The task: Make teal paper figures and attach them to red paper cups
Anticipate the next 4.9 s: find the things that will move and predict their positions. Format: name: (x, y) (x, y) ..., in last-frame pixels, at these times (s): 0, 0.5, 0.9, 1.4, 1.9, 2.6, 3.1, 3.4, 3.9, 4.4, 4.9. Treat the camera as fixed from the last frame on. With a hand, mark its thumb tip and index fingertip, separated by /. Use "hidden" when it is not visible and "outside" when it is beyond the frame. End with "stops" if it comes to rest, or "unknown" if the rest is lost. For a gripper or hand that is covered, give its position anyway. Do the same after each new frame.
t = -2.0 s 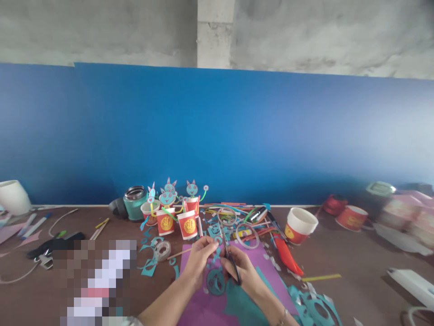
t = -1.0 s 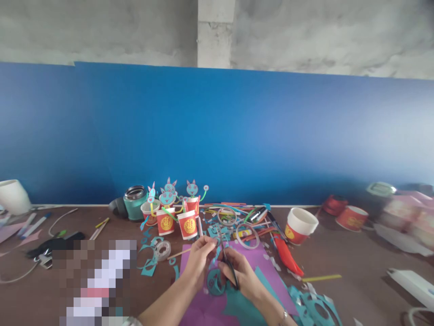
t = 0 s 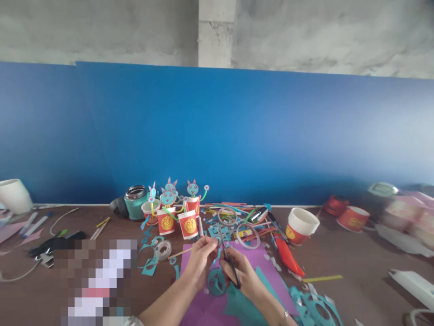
small round teal paper cutout: (219, 244) (218, 243) (217, 241) (216, 239) stops

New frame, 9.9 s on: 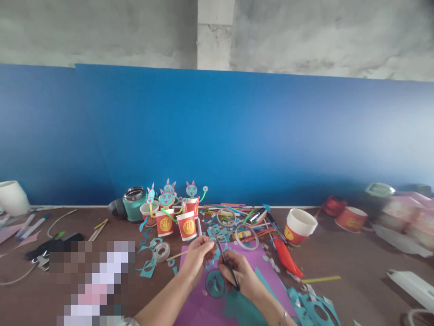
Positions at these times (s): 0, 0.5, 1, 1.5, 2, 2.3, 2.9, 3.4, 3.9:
black-handled scissors: (225, 261) (225, 261) (225, 261) (225, 261) (225, 261) (226, 261) (231, 255) (234, 255) (231, 257)
small round teal paper cutout: (214, 241) (213, 241) (213, 241) (213, 241) (214, 241) (214, 241) (204, 247) hidden hidden
left hand: (216, 241)/(210, 246) (216, 241)/(210, 246) (215, 242)/(209, 246) (215, 241)/(210, 246) (216, 241)/(211, 247) (215, 241)/(210, 246) (206, 250)/(206, 252) (214, 292)/(212, 270) (210, 270)/(217, 265)
right hand: (216, 265)/(219, 267) (217, 266)/(220, 268) (216, 266)/(220, 269) (216, 266)/(219, 268) (216, 265)/(221, 268) (216, 266)/(221, 269) (221, 256)/(225, 259) (222, 254)/(227, 257) (224, 256)/(228, 251)

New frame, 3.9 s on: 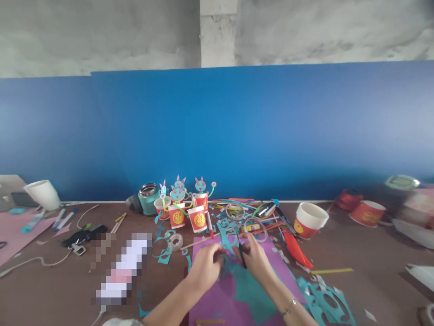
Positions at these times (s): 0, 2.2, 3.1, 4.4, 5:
black-handled scissors: (240, 248) (233, 242) (241, 247) stops
red paper cup with straws: (198, 219) (194, 231) stops
teal paper sheet: (252, 289) (252, 289) (252, 289) (261, 298) (252, 292)
left hand: (221, 260)/(227, 255) (198, 240)/(174, 221) (192, 238)/(176, 221) (201, 258)/(213, 247) (208, 265)/(220, 254)
right hand: (234, 248)/(237, 243) (232, 246)/(231, 241) (245, 229)/(246, 238) (250, 272)/(241, 267) (245, 261)/(243, 261)

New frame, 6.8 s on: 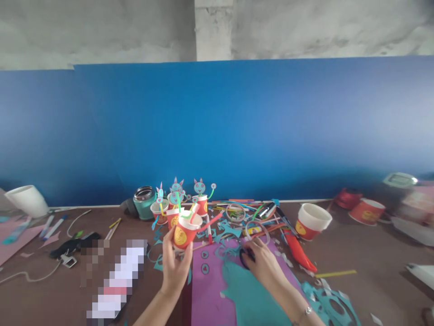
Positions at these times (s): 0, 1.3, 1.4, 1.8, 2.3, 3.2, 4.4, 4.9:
black-handled scissors: (245, 252) (252, 245) (253, 245) (251, 244) (251, 241) (251, 249) (251, 249) hidden
red paper cup with straws: (185, 230) (196, 236) (191, 234) (173, 228) (191, 236) stops
teal paper sheet: (254, 296) (254, 296) (254, 296) (254, 296) (254, 296) (256, 302) (258, 304) (247, 299)
round teal paper face: (230, 273) (230, 273) (230, 273) (230, 273) (230, 273) (230, 271) (218, 262) (218, 262)
left hand: (188, 242)/(176, 227) (200, 251)/(182, 232) unknown
right hand: (248, 253)/(244, 251) (258, 252)/(251, 242) (258, 250)/(251, 241) (256, 248)/(251, 239) (252, 247)/(250, 235) (254, 245)/(248, 247) (251, 225)/(243, 224) (208, 229)/(208, 225)

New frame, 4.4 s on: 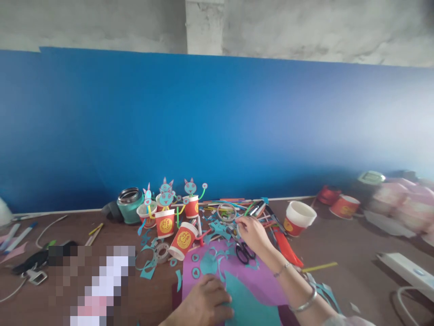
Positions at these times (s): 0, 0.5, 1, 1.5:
red paper cup with straws: (183, 240) (183, 240) (192, 251) (179, 242)
teal paper sheet: (248, 304) (238, 299) (242, 300) (244, 302)
red marker: (199, 232) (199, 230) (208, 224) hidden
red cup with small teal cat figure: (191, 206) (191, 206) (203, 202) (204, 205)
left hand: (234, 325)/(235, 313) (228, 321)/(229, 301) (228, 317)/(232, 300) (199, 274)/(213, 265)
right hand: (242, 224)/(234, 223) (199, 231)/(199, 225) (205, 214)/(206, 215) unknown

